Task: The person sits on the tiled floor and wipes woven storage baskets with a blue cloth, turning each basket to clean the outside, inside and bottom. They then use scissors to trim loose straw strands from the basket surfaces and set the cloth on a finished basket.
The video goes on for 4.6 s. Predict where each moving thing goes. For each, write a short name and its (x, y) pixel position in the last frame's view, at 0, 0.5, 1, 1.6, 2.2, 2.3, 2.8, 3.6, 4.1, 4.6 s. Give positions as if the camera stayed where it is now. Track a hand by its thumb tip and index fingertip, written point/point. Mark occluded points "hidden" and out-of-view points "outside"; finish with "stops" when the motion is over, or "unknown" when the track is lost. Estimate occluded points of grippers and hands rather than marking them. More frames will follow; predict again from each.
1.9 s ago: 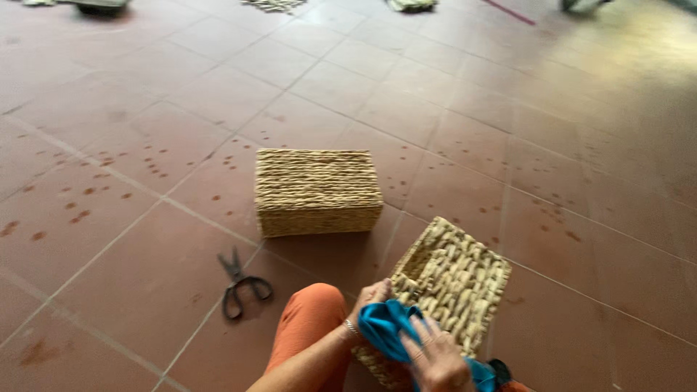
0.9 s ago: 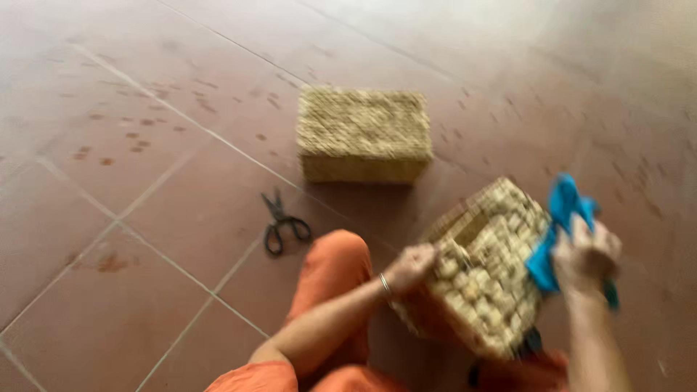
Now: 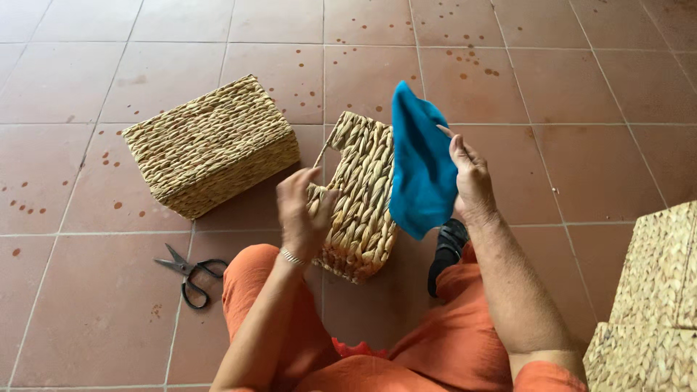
blue cloth: (419, 163) (408, 154) (407, 141) (366, 184) (361, 177) (360, 178) (338, 183) (333, 197) (344, 194) (370, 201)
left hand: (336, 191)/(318, 168) (398, 169)/(375, 134) (360, 158)/(368, 134) (302, 170)/(304, 169) (295, 214)/(290, 185) (286, 200)/(287, 184) (246, 168)/(253, 165) (235, 195)/(251, 193) (251, 205)/(253, 199) (264, 215)/(277, 229)
right hand: (456, 138)/(438, 130) (481, 143)/(433, 124) (456, 152)/(455, 113) (449, 155)/(458, 132) (413, 234)/(414, 217) (415, 224)/(417, 215) (421, 221)/(420, 193) (450, 152)/(435, 167) (459, 149)/(460, 152) (478, 141)/(480, 143)

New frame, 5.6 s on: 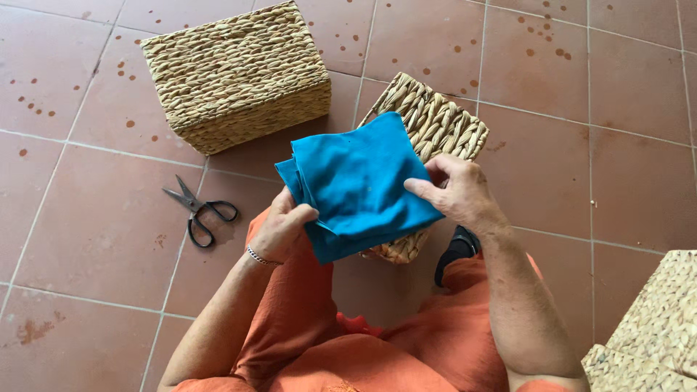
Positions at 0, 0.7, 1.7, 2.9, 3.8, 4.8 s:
chunky woven basket with handle slots: (412, 158) (412, 158) (408, 158) (390, 172) (389, 174) (388, 182)
blue cloth: (359, 185) (359, 163) (359, 215) (439, 130) (449, 132) (456, 140)
black-handled scissors: (198, 209) (198, 209) (198, 209) (198, 209) (195, 203) (223, 235)
left hand: (315, 211)/(319, 175) (346, 178)/(365, 161) (337, 155)/(347, 168) (333, 144)/(339, 157) (220, 192)/(207, 196) (247, 244)/(229, 251)
right hand: (411, 183)/(424, 174) (370, 220)/(370, 168) (393, 232)/(375, 219) (446, 164)/(443, 144) (455, 171)/(469, 141) (454, 176)/(470, 147)

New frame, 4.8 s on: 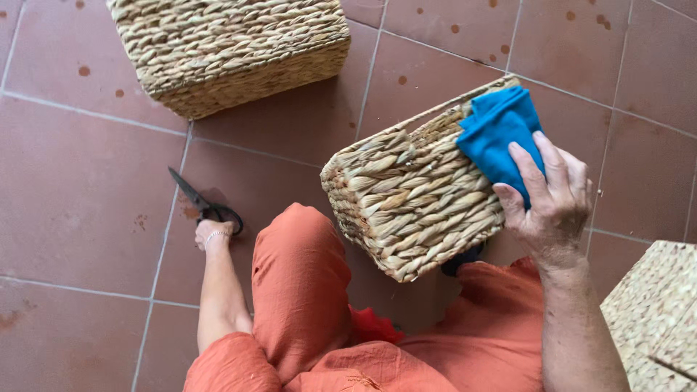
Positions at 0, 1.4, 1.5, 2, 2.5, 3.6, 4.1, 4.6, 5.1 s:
chunky woven basket with handle slots: (419, 185) (414, 168) stops
blue cloth: (503, 139) (516, 157) stops
black-handled scissors: (207, 207) (537, 224) (543, 236) (484, 244) (469, 229) (475, 246) (454, 237) (509, 229) (498, 221)
left hand: (235, 217)/(214, 223) (423, 171)/(422, 164) (423, 169)/(419, 164) (412, 165)/(414, 163) (425, 162)/(424, 161) (360, 180)/(371, 170) (373, 180)/(381, 174) (261, 148)/(268, 147) (359, 142)/(373, 138)
right hand: (493, 180)/(515, 146) (517, 255)/(522, 204) (517, 257)/(527, 206) (457, 272)/(491, 219) (444, 250)/(470, 204) (456, 275)/(481, 219) (434, 258)/(455, 209) (479, 250)/(513, 204) (472, 249)/(507, 203)

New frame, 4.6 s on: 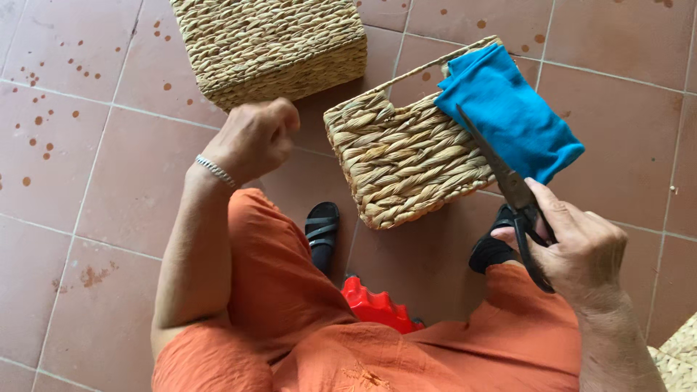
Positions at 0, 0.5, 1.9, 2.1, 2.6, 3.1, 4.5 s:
chunky woven basket with handle slots: (419, 139) (419, 139) (419, 139) (419, 139) (419, 139) (419, 139) (335, 194)
blue cloth: (507, 111) (507, 111) (507, 111) (507, 111) (507, 111) (450, 153) (258, 201)
black-handled scissors: (516, 198) (507, 194) (524, 203) (512, 206) (616, 164) (576, 145) (486, 146)
left hand: (281, 130)/(287, 129) (369, 123)/(382, 118) (389, 122)/(392, 121) (356, 104)/(380, 94) (463, 174)/(515, 111) (424, 175)/(457, 146) (251, 224)/(248, 185)
right hand: (495, 231)/(529, 179) (488, 231)/(524, 179) (500, 238)/(540, 186) (493, 240)/(531, 188) (582, 193)/(617, 167) (566, 159)/(569, 145) (466, 148)/(477, 157)

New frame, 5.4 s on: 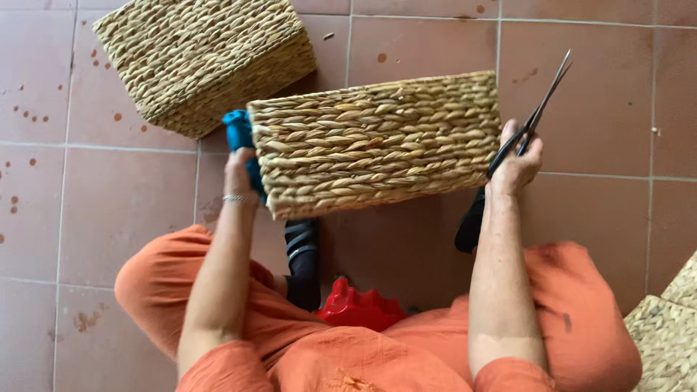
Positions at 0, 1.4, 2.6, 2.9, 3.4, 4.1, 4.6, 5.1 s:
chunky woven basket with handle slots: (372, 144) (344, 147) (340, 154) (339, 157) (342, 146) stops
blue cloth: (244, 147) (319, 138) (412, 195) (221, 153) (395, 174) (435, 162) (233, 144) (338, 169)
black-handled scissors: (530, 122) (464, 163) (475, 185) (468, 181) (476, 172) (468, 175) stops
left hand: (250, 149)/(252, 137) (319, 158)/(318, 131) (401, 219)/(416, 191) (246, 177)/(233, 147) (384, 192)/(397, 168) (430, 182)/(442, 153) (257, 167)/(241, 139) (328, 191)/(344, 167)
right hand: (512, 116)/(517, 126) (446, 162)/(455, 159) (470, 180)/(454, 196) (466, 175)/(451, 185) (466, 165)/(454, 175) (445, 175)/(456, 168) stops

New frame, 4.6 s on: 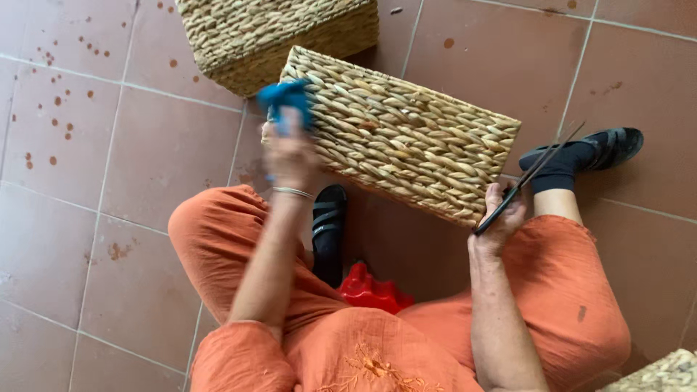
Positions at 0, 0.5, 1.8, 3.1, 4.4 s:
chunky woven basket with handle slots: (392, 136) (393, 131) (383, 145) (382, 153) (386, 148)
blue cloth: (283, 111) (388, 156) (295, 139) (291, 150) (342, 142)
black-handled scissors: (523, 183) (526, 182) (507, 198) (483, 213) hidden
left hand: (302, 139)/(291, 107) (369, 177)/(392, 154) (350, 151)/(351, 128) (423, 167)/(428, 162) (349, 165)/(347, 123)
right hand: (495, 180)/(511, 177) (499, 179)/(507, 178) (482, 206)/(505, 194) (482, 243)/(501, 202) (482, 206)/(483, 196)

